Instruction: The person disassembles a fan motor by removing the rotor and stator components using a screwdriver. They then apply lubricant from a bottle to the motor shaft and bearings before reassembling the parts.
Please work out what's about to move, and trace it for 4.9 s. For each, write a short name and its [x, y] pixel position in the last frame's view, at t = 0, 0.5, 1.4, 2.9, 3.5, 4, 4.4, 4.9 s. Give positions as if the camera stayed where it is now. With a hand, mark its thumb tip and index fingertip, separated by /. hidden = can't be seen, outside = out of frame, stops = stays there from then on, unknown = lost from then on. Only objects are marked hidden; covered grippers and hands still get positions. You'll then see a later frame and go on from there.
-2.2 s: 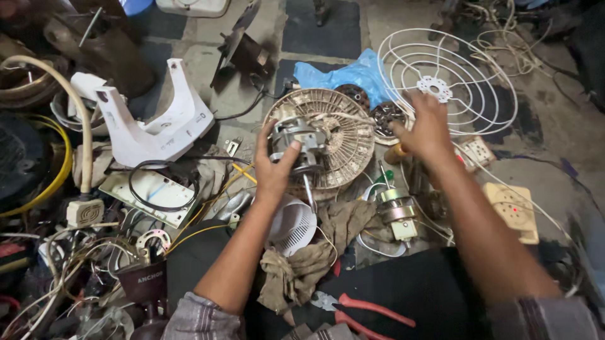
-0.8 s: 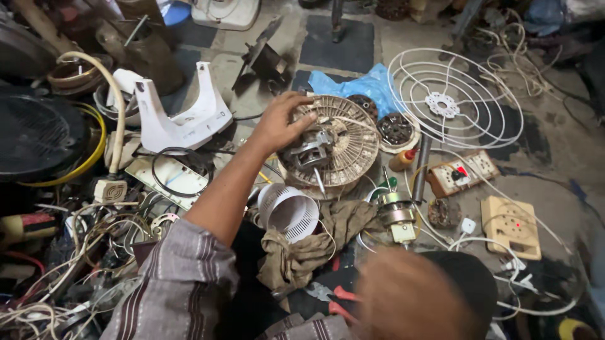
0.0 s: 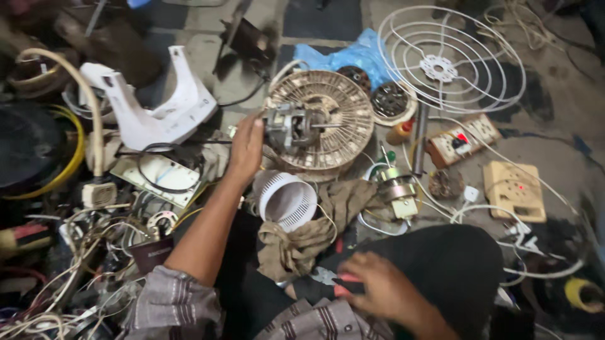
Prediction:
grey metal fan motor: [291, 128] [287, 124] [287, 124] [293, 124] [295, 127] [291, 141] stops
red-handled pliers: [342, 281] [348, 287] [356, 305] [374, 306] stops
brown cloth rag: [301, 244] [301, 244] [318, 246] [314, 261] stops
left hand: [258, 123]/[259, 111] [256, 147]/[240, 113] [322, 293]/[317, 272] [286, 153]/[274, 100] [282, 153]/[279, 102] [280, 161]/[269, 120] [277, 162]/[267, 121] [279, 161]/[263, 114]
right hand: [352, 294]/[344, 266] [356, 305]/[348, 275] [356, 322]/[345, 297] [394, 217]/[394, 198] [396, 204]/[398, 192] [364, 169]/[370, 150] [342, 145]/[343, 152] [340, 150]/[341, 142]

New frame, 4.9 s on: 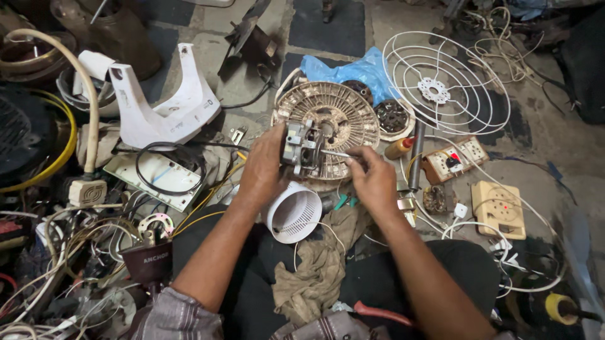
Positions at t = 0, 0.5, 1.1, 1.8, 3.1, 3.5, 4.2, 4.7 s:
grey metal fan motor: [302, 147] [315, 147] [315, 152] [309, 131] [286, 136] stops
dark marker pen with blue tip: hidden hidden hidden hidden hidden [494, 314] [414, 275] [327, 234]
left hand: [289, 168]/[281, 121] [297, 168]/[276, 117] [286, 167]/[276, 125] [278, 139]/[289, 106] unknown
right hand: [350, 161]/[351, 153] [358, 176]/[358, 173] [359, 180]/[358, 178] [324, 184]/[326, 180] [504, 328]/[507, 332] [493, 319]/[496, 321] [464, 259]/[462, 249] [337, 242]/[336, 229]

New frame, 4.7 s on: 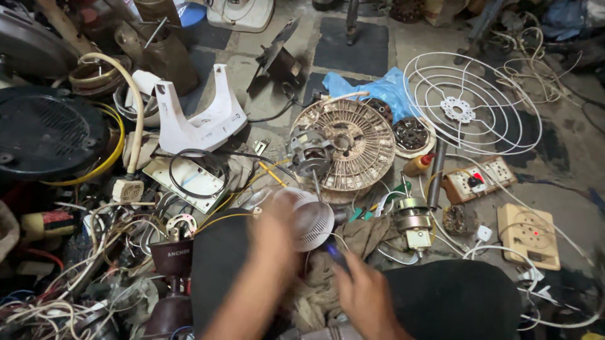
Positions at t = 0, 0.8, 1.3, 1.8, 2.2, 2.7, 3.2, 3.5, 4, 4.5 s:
grey metal fan motor: [310, 151] [314, 164] [315, 172] [314, 173] [315, 173] [314, 172] stops
dark marker pen with blue tip: [338, 259] [408, 181] [359, 156] [356, 156] [356, 151] [349, 155] [343, 152] [348, 165] [346, 176] [350, 194]
blue marker cap: [331, 248] [288, 171] [289, 169] [288, 171] stops
left hand: [272, 197]/[288, 194] [306, 175]/[290, 143] [318, 191]/[296, 150] stops
right hand: [348, 267]/[348, 255] [395, 180]/[387, 170] [345, 156]/[350, 143] [341, 156]/[346, 143] [341, 151]/[344, 140] [334, 154]/[339, 142] [329, 153]/[334, 142] [333, 163]/[337, 153] [332, 174]/[334, 163] [336, 192]/[338, 181]

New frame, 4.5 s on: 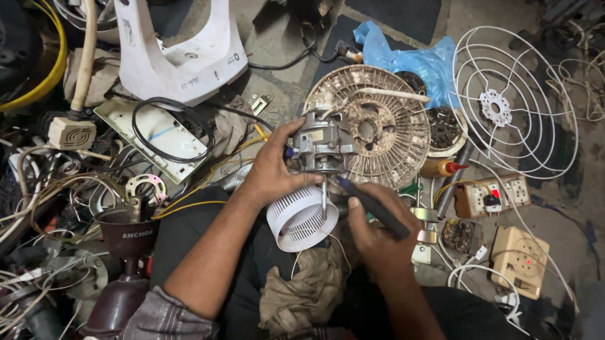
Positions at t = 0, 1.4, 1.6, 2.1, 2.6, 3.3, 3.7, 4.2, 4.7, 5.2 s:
grey metal fan motor: [321, 146] [315, 142] [314, 141] [315, 141] [320, 143] [338, 158] stops
dark marker pen with blue tip: [374, 208] [369, 159] [365, 150] [367, 137] [427, 222] [453, 290] [356, 297] [365, 308] [366, 292] [356, 305]
blue marker cap: [288, 152] [286, 150] [286, 149] [286, 149] [288, 147] [258, 167] [305, 250] [312, 262] [310, 249] [318, 269]
left hand: [321, 184]/[302, 120] [318, 180]/[299, 118] [319, 180]/[300, 117] [320, 180]/[301, 116] [323, 173]/[302, 111] [266, 177]/[273, 153] [292, 240]/[312, 239] [305, 248]/[315, 250] [300, 243]/[309, 244] [317, 256]/[314, 258]
right hand: [355, 199]/[362, 186] [353, 154]/[361, 138] [349, 144]/[357, 126] [350, 135]/[354, 117] [406, 216]/[415, 199] [443, 292]/[449, 277] [354, 309]/[364, 291] [359, 314]/[368, 299] [360, 302]/[368, 284] [354, 316]/[358, 295]

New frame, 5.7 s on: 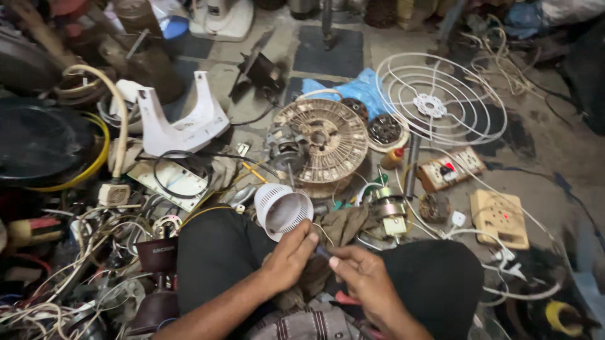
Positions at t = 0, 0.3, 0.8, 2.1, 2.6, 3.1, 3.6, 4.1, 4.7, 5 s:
grey metal fan motor: [286, 148] [303, 165] [311, 161] [304, 154] [293, 151] [288, 150] [293, 147] [314, 155] [311, 149] [307, 152]
brown cloth rag: [317, 269] [317, 269] [317, 269] [317, 269] [311, 272] stops
dark marker pen with blue tip: [327, 255] [536, 288] outside hidden hidden hidden hidden hidden hidden hidden
blue marker cap: [420, 328] outside outside hidden hidden hidden hidden hidden hidden hidden
left hand: [317, 235]/[313, 240] [299, 191]/[297, 164] [304, 171]/[297, 137] [299, 155]/[290, 132] [301, 155]/[266, 143] [296, 147]/[260, 152] [304, 154]/[280, 150] [294, 151]/[316, 134] [291, 142]/[291, 132] [279, 148]/[281, 134]
right hand: [335, 261]/[333, 252] [513, 288]/[533, 283] outside [359, 299]/[361, 276] [349, 257]/[343, 233] [337, 208]/[336, 209] [315, 190]/[314, 198] [363, 243]/[365, 232] [341, 269]/[345, 265] [342, 251]/[345, 238]

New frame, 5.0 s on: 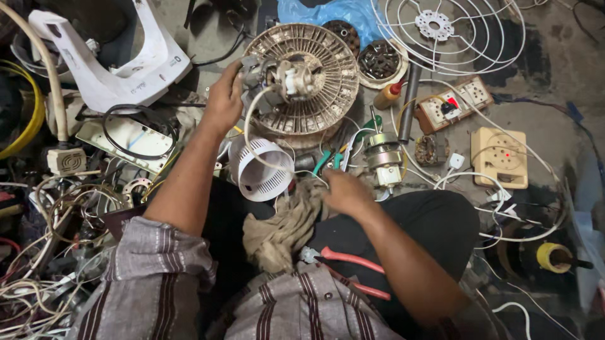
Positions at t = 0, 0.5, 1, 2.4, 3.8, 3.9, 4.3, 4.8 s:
grey metal fan motor: [274, 80] [275, 90] [291, 81] [286, 67] [287, 70] [287, 69] [288, 69] [277, 69]
green and yellow screwdriver: [370, 127] [370, 127] [370, 127] [369, 87] [335, 83] [334, 83] [335, 75] [322, 66]
left hand: [239, 77]/[241, 58] [243, 80]/[244, 64] [273, 60]/[277, 43] [258, 46]/[265, 38] [259, 50]/[269, 43] [260, 50]/[269, 43] [263, 43]/[271, 38] [271, 62]/[276, 49]
right hand: [322, 193]/[326, 179] [321, 176]/[320, 161] [332, 162]/[333, 153] [375, 101]/[382, 83] [344, 93]/[341, 78] [335, 87]/[324, 72] [336, 75]/[337, 65] [341, 73]/[345, 59]

